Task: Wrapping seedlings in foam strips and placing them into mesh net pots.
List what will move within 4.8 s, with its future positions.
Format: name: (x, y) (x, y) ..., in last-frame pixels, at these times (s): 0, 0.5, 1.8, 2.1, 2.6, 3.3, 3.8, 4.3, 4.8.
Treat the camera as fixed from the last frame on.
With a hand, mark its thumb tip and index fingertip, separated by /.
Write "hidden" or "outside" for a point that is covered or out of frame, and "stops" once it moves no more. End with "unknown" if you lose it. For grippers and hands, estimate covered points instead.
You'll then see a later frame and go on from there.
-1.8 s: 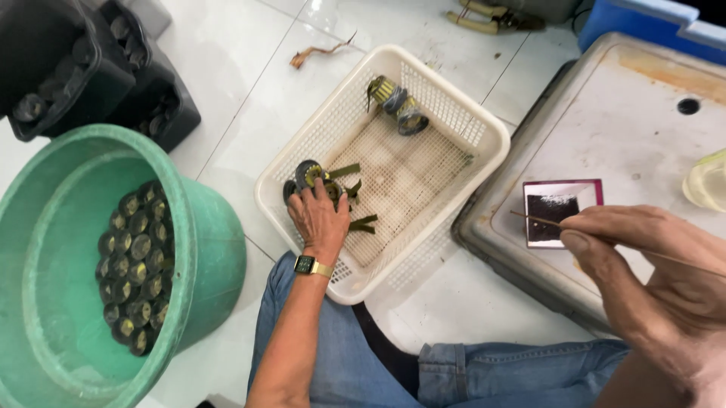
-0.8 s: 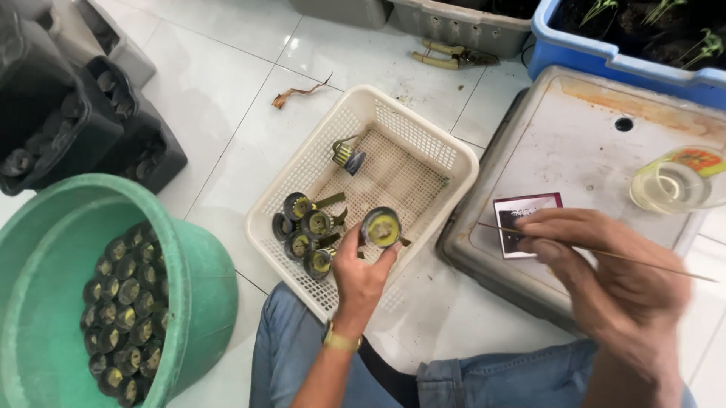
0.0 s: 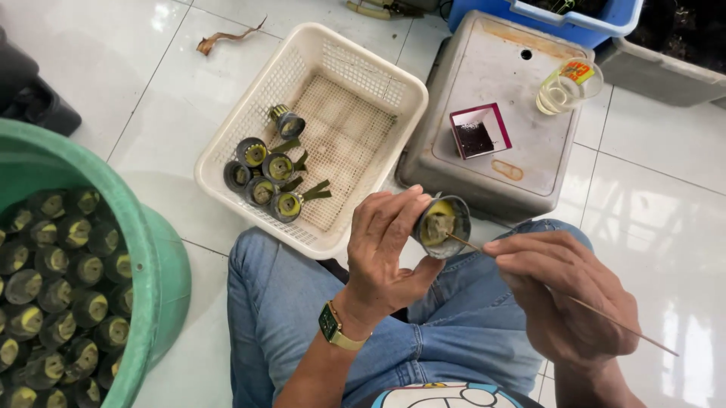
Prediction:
thin wooden skewer: (561, 295) (562, 294) (560, 203) (566, 202) (561, 173) (610, 233) (539, 285) (514, 289) (510, 286)
mesh net pot with yellow foam and green wick: (442, 224) (448, 233) (459, 195) (477, 205) (469, 205) (468, 199) (447, 221) stops
left hand: (441, 244)/(422, 196) (444, 251)/(439, 202) (424, 224)/(414, 178) (435, 240)/(432, 189) (430, 239)/(426, 194) (429, 234)/(420, 192) (439, 249)/(438, 203) stops
right hand: (497, 259)/(508, 248) (504, 256)/(515, 252) (543, 199)/(543, 188) (573, 202)/(562, 199) (553, 168)/(547, 168) (590, 229)/(580, 224) (493, 251)/(502, 244) (472, 253)/(480, 245) (465, 251)/(473, 243)

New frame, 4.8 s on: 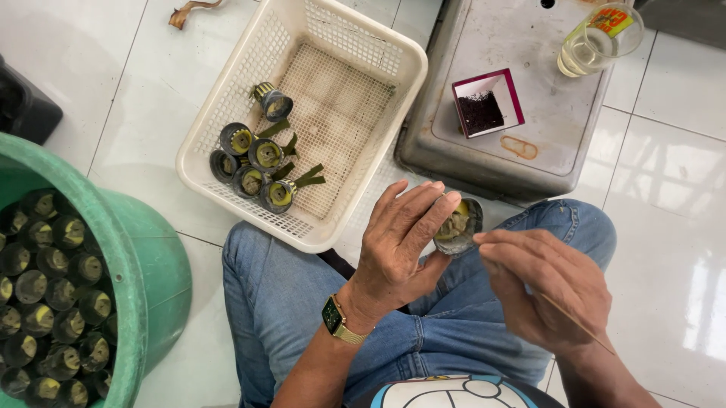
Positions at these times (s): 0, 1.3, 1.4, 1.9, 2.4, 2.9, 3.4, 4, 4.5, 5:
thin wooden skewer: (538, 292) (534, 285) (534, 284) (524, 289) (522, 294) (536, 287) (638, 220) (583, 261) (528, 212) (629, 261)
mesh net pot with yellow foam and green wick: (457, 223) (456, 225) (461, 229) (457, 228) (455, 227) (453, 229) (455, 227) (401, 194) (429, 208) (418, 170)
left hand: (452, 240)/(453, 197) (453, 241)/(454, 197) (452, 245)/(456, 198) (455, 245)/(453, 198) (452, 245)/(450, 197) (450, 247)/(448, 200) (453, 249)/(447, 192) (379, 190)/(405, 183) (408, 200)/(414, 196) (401, 165)/(410, 129)
right hand: (482, 249)/(491, 242) (482, 249)/(494, 240) (481, 247)/(493, 237) (476, 252)/(486, 240) (480, 254)/(488, 242) (483, 250)/(495, 238) (607, 222)/(595, 217) (536, 250)/(534, 243) (479, 228)/(477, 220) (563, 243)/(557, 227)

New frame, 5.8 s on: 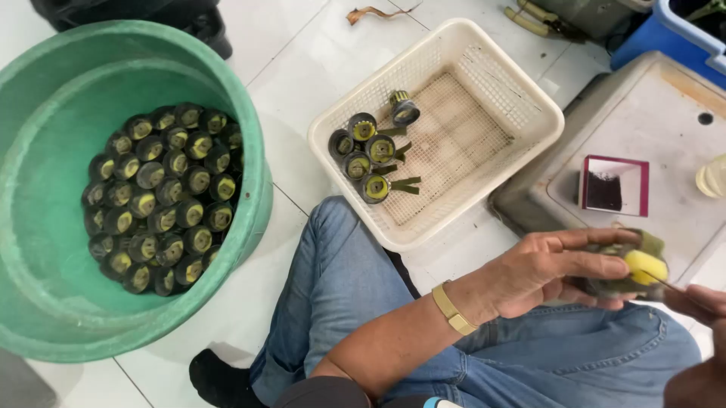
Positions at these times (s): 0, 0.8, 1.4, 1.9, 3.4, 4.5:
thin wooden skewer: hidden outside outside outside outside (671, 232)
mesh net pot with yellow foam and green wick: (618, 266) (595, 244) (611, 251) (637, 264) (614, 188) (631, 165)
left hand: (599, 265)/(622, 250) (588, 286)/(618, 227) (611, 288)/(634, 232) (618, 305)/(635, 230) (572, 195)/(568, 158) (615, 156)/(621, 141)

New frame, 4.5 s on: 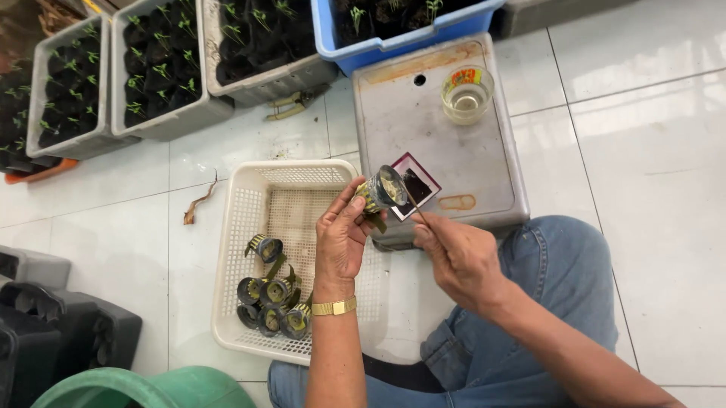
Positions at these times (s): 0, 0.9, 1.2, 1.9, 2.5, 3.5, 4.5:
thin wooden skewer: (429, 227) hidden hidden hidden outside (496, 403) (491, 319)
mesh net pot with yellow foam and green wick: (382, 190) (383, 296) (376, 364) (358, 315) (362, 327) (357, 316) (373, 329)
left hand: (360, 202)/(364, 181) (356, 306)/(350, 269) (377, 380)/(359, 330) (336, 329)/(347, 304) (347, 360)/(353, 307) (347, 329)/(350, 299) (361, 364)/(360, 336)
right hand: (420, 227)/(418, 215) (413, 263)/(405, 262) (360, 332)/(363, 332) (430, 376)/(419, 355) outside/(421, 399) (437, 368)/(430, 358) (467, 314)/(449, 309)

